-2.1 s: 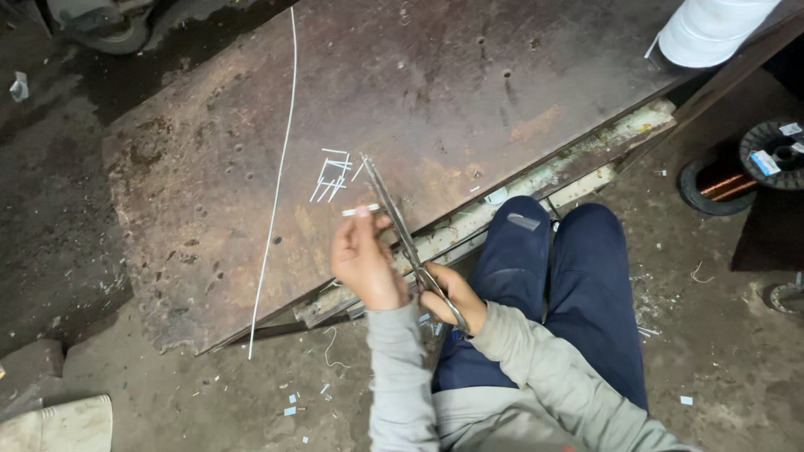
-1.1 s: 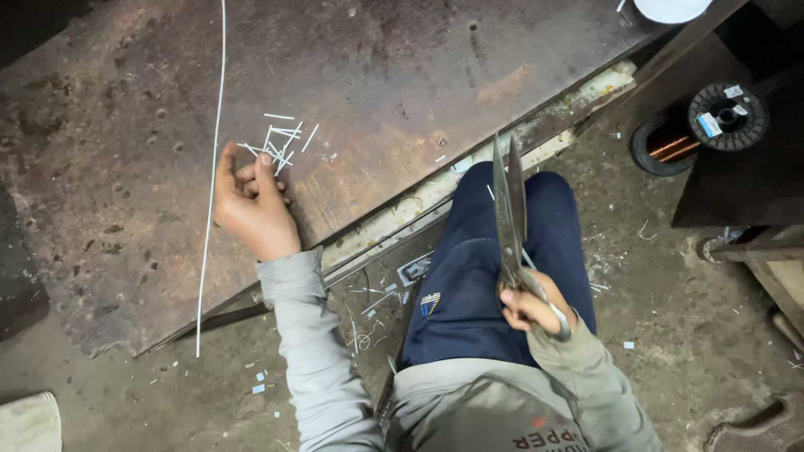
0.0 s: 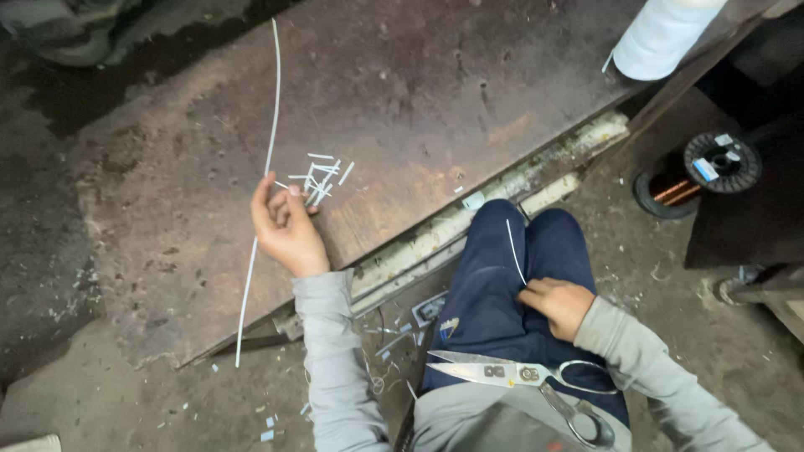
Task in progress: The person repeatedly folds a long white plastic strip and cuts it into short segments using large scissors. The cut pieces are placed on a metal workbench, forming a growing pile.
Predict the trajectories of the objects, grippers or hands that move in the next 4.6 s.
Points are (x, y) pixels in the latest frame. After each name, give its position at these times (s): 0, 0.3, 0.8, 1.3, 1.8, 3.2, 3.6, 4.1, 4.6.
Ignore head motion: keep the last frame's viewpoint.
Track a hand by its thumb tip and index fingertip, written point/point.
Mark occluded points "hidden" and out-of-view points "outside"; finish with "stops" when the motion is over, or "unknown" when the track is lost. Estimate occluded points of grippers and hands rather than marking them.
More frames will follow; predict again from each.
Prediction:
long white plastic strip: (514, 254) (513, 258) (507, 307) (432, 362) (412, 427) outside outside outside outside
short white plastic piece: (284, 186) (285, 187) (377, 246) (322, 274) (320, 274) (316, 288) (290, 295) (320, 291) (381, 290)
left hand: (293, 189)/(270, 175) (294, 191)/(271, 176) (383, 259)/(362, 229) (325, 287)/(298, 253) (326, 285)/(296, 256) (316, 292)/(291, 269) (290, 299)/(257, 280) (327, 303)/(295, 280) (386, 300)/(365, 280)
right hand: (547, 314)/(519, 299) (559, 310)/(523, 295) (581, 255)/(568, 230) (532, 269)/(516, 253) (492, 285)/(472, 262) (397, 345)/(397, 322) (381, 348)/(387, 343) (388, 345)/(398, 321) (417, 308)/(407, 293)

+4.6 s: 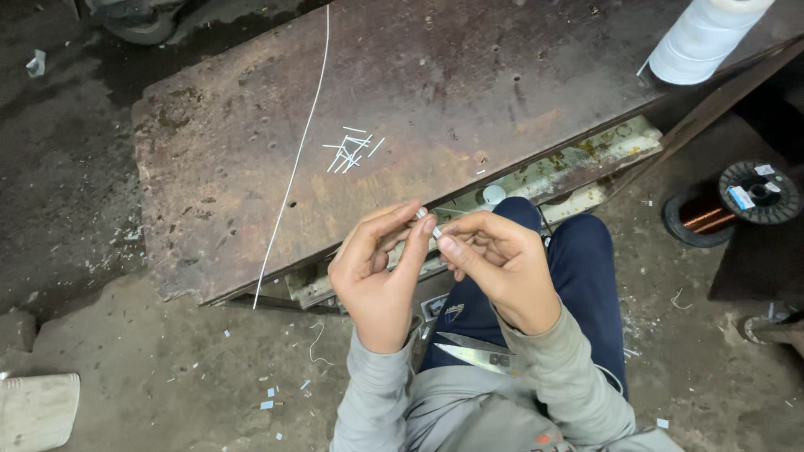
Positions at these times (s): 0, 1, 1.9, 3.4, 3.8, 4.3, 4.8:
large metal scissors: (509, 360) (546, 370) (455, 263) (423, 243) (451, 246) (558, 364) (542, 370)
long white plastic strip: (432, 227) (362, 156) (385, 168) (481, 20) (481, 20) (481, 20) (466, 67)
short white plastic piece: (423, 216) (333, 192) (366, 185) (396, 170) (354, 160) (356, 135) hidden
left hand: (426, 226)/(412, 205) (336, 197)/(340, 195) (369, 186)/(370, 188) (398, 171)/(395, 174) (357, 160)/(350, 158) (373, 129)/(363, 129) (426, 74)/(424, 77)
right hand: (450, 248)/(443, 236) (607, 427)/(589, 376) (461, 294)/(461, 290) (421, 284)/(414, 265) (458, 280)/(482, 282) (574, 398)/(594, 374) (566, 392)/(557, 355)

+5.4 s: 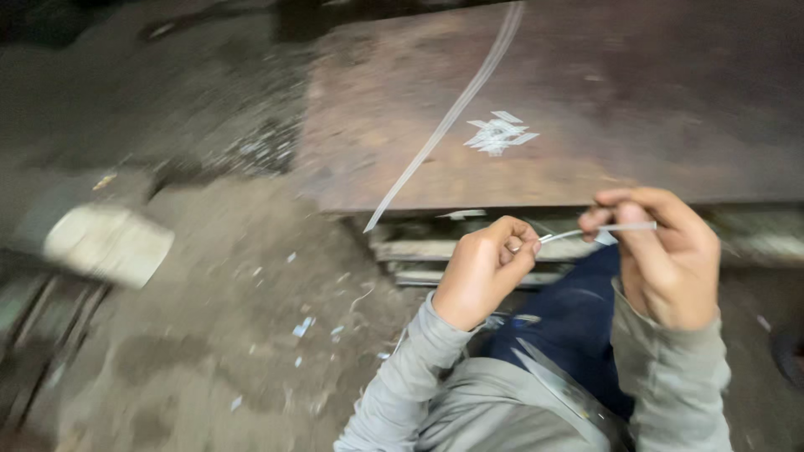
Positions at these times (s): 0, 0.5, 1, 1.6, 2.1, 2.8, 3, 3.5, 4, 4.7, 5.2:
long white plastic strip: (588, 231) (516, 241) (560, 235) (593, 265) (586, 267) (585, 274) (590, 276) (586, 279) (603, 278) (679, 231) (696, 230)
short white plastic piece: hidden (520, 242) (529, 236) (539, 228) (535, 226) (565, 237) (573, 240) (579, 243) hidden hidden hidden
left hand: (538, 245)/(533, 240) (512, 236)/(512, 228) (543, 240)/(538, 232) (541, 238)/(541, 204) (532, 228)/(540, 201) (565, 243)/(566, 216) (567, 248)/(574, 219) (571, 249)/(576, 223) (576, 252)/(584, 230) (524, 225)/(520, 205) (548, 230)/(544, 210)
right hand: (628, 216)/(609, 202) (540, 250)/(539, 245) (562, 250)/(564, 237) (626, 232)/(625, 232) (618, 239)/(618, 239) (582, 255)/(582, 241) (587, 253)/(588, 241) (596, 261)/(603, 235) (592, 268)/(607, 247) (586, 268)/(584, 242) (587, 271)/(596, 248)

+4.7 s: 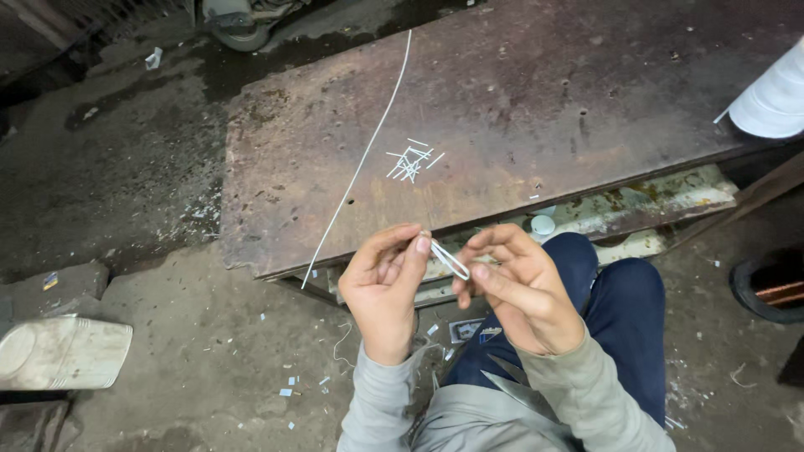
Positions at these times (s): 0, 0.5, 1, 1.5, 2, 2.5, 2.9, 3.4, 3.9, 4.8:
large metal scissors: (534, 398) (534, 398) (534, 398) (534, 398) (534, 398) (568, 423) (572, 447) (558, 390) (468, 258) (464, 260)
long white plastic strip: (448, 260) (458, 260) (461, 258) (473, 261) (460, 254) (407, 222) (418, 228) (408, 228) (446, 198) (458, 209)
short white plastic piece: hidden hidden hidden hidden (451, 248) (389, 218) (404, 221) (391, 225) (438, 195) (451, 204)
left hand: (420, 245)/(411, 226) (438, 245)/(427, 228) (448, 246)/(438, 230) (468, 255)/(458, 239) (459, 263)/(464, 253) (397, 224)/(402, 216) (408, 224)/(416, 228) (394, 226)/(402, 227) (441, 193)/(445, 199) (455, 205)/(457, 207)
right hand: (482, 270)/(476, 246) (485, 272)/(488, 248) (486, 276)/(485, 253) (489, 280)/(499, 256) (484, 274)/(493, 248) outside/(614, 433) outside outside/(566, 446) (460, 292)/(453, 290) (452, 298)/(452, 267)

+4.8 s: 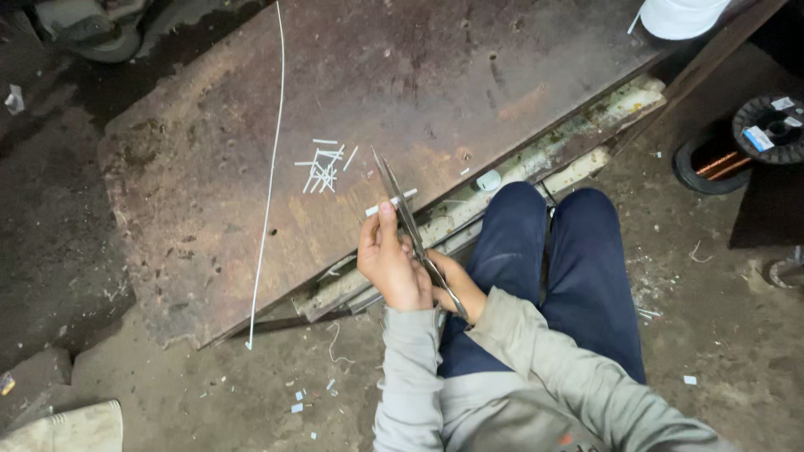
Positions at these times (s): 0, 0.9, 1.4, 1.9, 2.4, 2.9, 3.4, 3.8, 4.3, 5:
large metal scissors: (418, 247) (421, 246) (427, 251) (431, 248) (429, 245) (422, 235) hidden hidden hidden (512, 423)
long white plastic strip: (392, 202) (397, 196) (341, 79) (341, 79) (341, 79) (341, 79) (352, 80) (462, 58) (440, 190) (423, 298)
short white plastic piece: (379, 207) (388, 196) (383, 191) (335, 181) (331, 168) hidden hidden hidden hidden (421, 287)
left hand: (384, 208)/(388, 207) (391, 198)/(395, 198) (387, 193)/(388, 189) (339, 183)/(335, 180) (333, 162)/(327, 165) (336, 79)/(329, 76) (331, 81)/(330, 79) (411, 79)/(405, 72) (489, 287)/(489, 280) (426, 298)/(421, 289)
right hand: (419, 288)/(410, 256) (422, 290)/(411, 265) (430, 286)/(426, 275) (424, 284)/(442, 281) (427, 282)/(440, 280) (430, 280)/(441, 273) (576, 334)/(601, 326) (705, 381)/(728, 367) (531, 330)/(537, 301) (452, 293)/(455, 282)

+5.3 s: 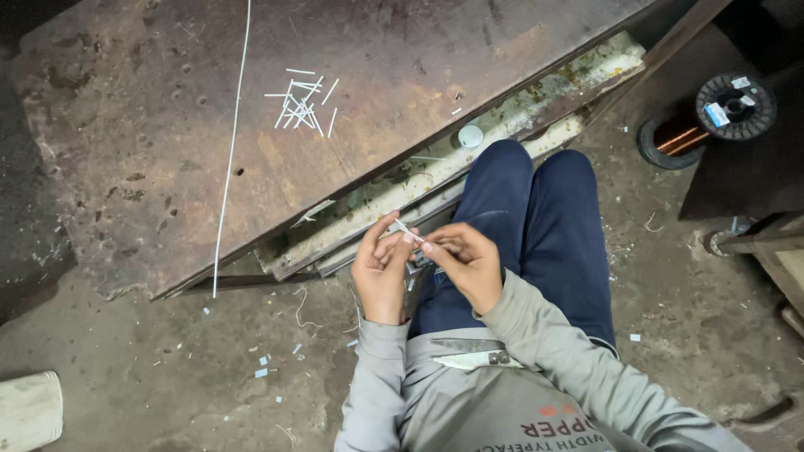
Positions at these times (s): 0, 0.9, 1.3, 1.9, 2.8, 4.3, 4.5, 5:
large metal scissors: (498, 357) (498, 357) (498, 357) (498, 357) (534, 360) (407, 204) stops
long white plastic strip: (412, 234) (417, 242) (417, 244) (421, 246) (366, 217) (368, 144) (374, 142) (380, 137)
short white plastic piece: (403, 227) (410, 230) (410, 232) (416, 236) (355, 223) (358, 158) (363, 161) (369, 161)
left hand: (408, 238)/(394, 215) (411, 236)/(402, 218) (412, 237)/(402, 221) (419, 244)/(407, 227) (360, 229)/(357, 218) (363, 164)/(359, 158) (368, 165)/(365, 161) (374, 165)/(369, 161)
right hand: (431, 248)/(433, 235) (431, 250)/(422, 238) (430, 251)/(422, 238) (435, 250)/(442, 231) (595, 416)/(569, 364) (412, 255)/(408, 236) (412, 255)/(407, 235) (412, 246)/(398, 223)

